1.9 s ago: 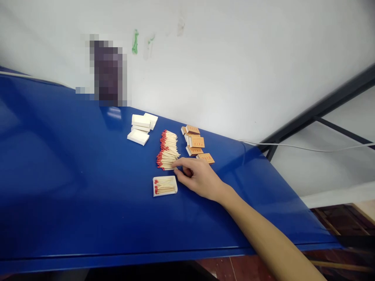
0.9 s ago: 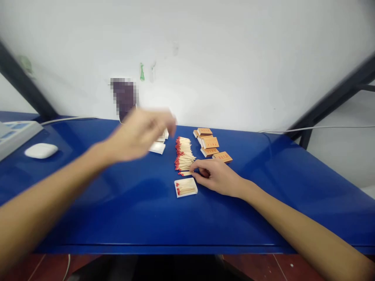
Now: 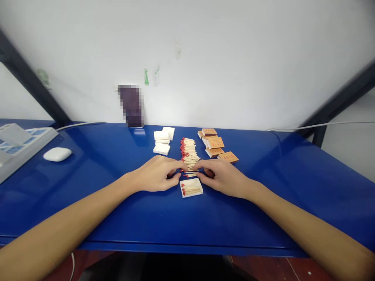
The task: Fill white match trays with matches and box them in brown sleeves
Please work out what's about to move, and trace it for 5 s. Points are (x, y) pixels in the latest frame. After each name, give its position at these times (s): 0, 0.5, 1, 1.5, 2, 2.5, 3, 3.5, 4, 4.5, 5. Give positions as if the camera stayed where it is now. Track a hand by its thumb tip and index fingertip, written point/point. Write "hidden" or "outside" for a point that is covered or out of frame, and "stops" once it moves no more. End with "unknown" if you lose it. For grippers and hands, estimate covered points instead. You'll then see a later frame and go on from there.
white match tray: (191, 187) (191, 187) (191, 187) (191, 187) (191, 187) (191, 187) (189, 191) (187, 193) (192, 203) stops
left hand: (178, 175)/(188, 173) (179, 175)/(192, 172) (181, 177)/(191, 176) (182, 176)/(191, 174) (180, 176)/(190, 175) (184, 174)/(188, 176) (182, 173)/(187, 176) (182, 174)/(190, 169) (186, 188)/(189, 174) (182, 180)/(188, 174) (177, 176)/(186, 174)
right hand: (198, 175)/(193, 173) (200, 175)/(194, 176) (199, 175)/(190, 174) (199, 175)/(192, 175) (199, 176)/(193, 177) (197, 176)/(192, 176) (196, 179)/(193, 179) (197, 185)/(192, 185) (198, 182)/(193, 183) (198, 178)/(189, 175) (198, 174)/(188, 171)

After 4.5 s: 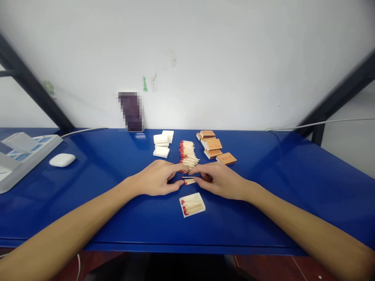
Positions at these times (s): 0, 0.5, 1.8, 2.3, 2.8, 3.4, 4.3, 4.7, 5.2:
right hand: (197, 179)/(188, 176) (197, 176)/(187, 173) (196, 176)/(188, 174) (197, 177)/(190, 176) (197, 177)/(188, 176) (197, 177)/(186, 174) (196, 177)/(192, 178) (200, 175)/(197, 178) (200, 175)/(197, 177)

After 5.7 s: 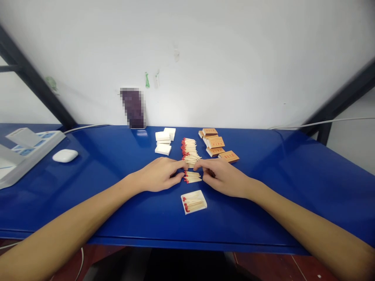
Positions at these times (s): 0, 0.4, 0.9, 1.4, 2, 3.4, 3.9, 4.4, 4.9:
left hand: (183, 174)/(187, 174) (182, 174)/(185, 175) (182, 174)/(184, 175) (187, 181)/(185, 177) (189, 180)/(185, 175) (187, 182)/(185, 180) (187, 181)/(187, 179) stops
right hand: (205, 174)/(195, 173) (205, 176)/(193, 172) (203, 176)/(193, 172) (195, 180)/(190, 173) (196, 178)/(192, 177) (197, 177)/(194, 178) (201, 177)/(201, 180) (202, 191)/(202, 195) (200, 203)/(200, 205)

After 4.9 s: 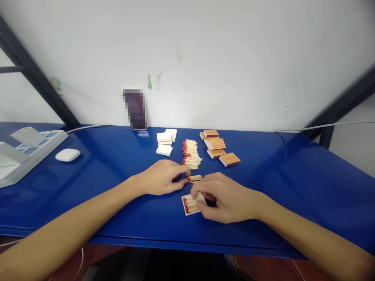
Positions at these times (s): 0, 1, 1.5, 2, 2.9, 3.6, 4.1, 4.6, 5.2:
right hand: (201, 204)/(201, 206) (205, 186)/(202, 188) (202, 186)/(203, 189) (198, 185)/(200, 188) (206, 184)/(205, 188) (207, 188)/(206, 190) (207, 187)/(207, 188) (208, 188)/(207, 191) (206, 184)/(204, 185)

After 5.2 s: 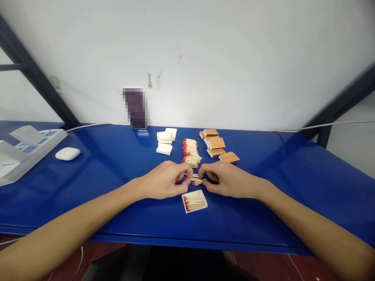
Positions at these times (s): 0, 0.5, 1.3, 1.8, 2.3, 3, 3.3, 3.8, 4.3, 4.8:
left hand: (186, 182)/(188, 182) (188, 203)/(190, 204) (194, 206)/(196, 193) (196, 190)/(193, 186) (190, 174)/(188, 177) (188, 182)/(188, 182) (189, 180)/(187, 183) (189, 192)/(187, 195) (187, 173)/(182, 176) (190, 179)/(187, 176)
right hand: (206, 183)/(204, 184) (208, 182)/(207, 183) (210, 185)/(209, 186) (203, 183)/(204, 186) (205, 181)/(205, 183) (202, 192)/(207, 195) (208, 179)/(210, 182) (206, 181)/(208, 185) (201, 188)/(205, 190) (200, 179)/(197, 175)

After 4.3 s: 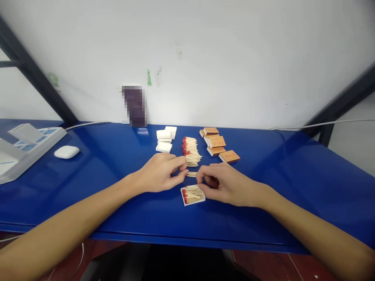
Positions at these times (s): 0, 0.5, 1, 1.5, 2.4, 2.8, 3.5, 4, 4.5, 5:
left hand: (187, 171)/(181, 174) (189, 178)/(187, 174) (189, 177)/(187, 178) (190, 178)/(189, 178) (189, 177)/(188, 176) (187, 177)/(185, 179) (188, 177)/(186, 178) stops
right hand: (201, 186)/(204, 189) (199, 177)/(196, 173) (199, 177)/(199, 177) (199, 176)/(198, 177) (203, 176)/(204, 178) (201, 192)/(202, 195) (201, 175)/(199, 178) (199, 176)/(200, 180) (199, 175)/(199, 177) (201, 176)/(202, 178)

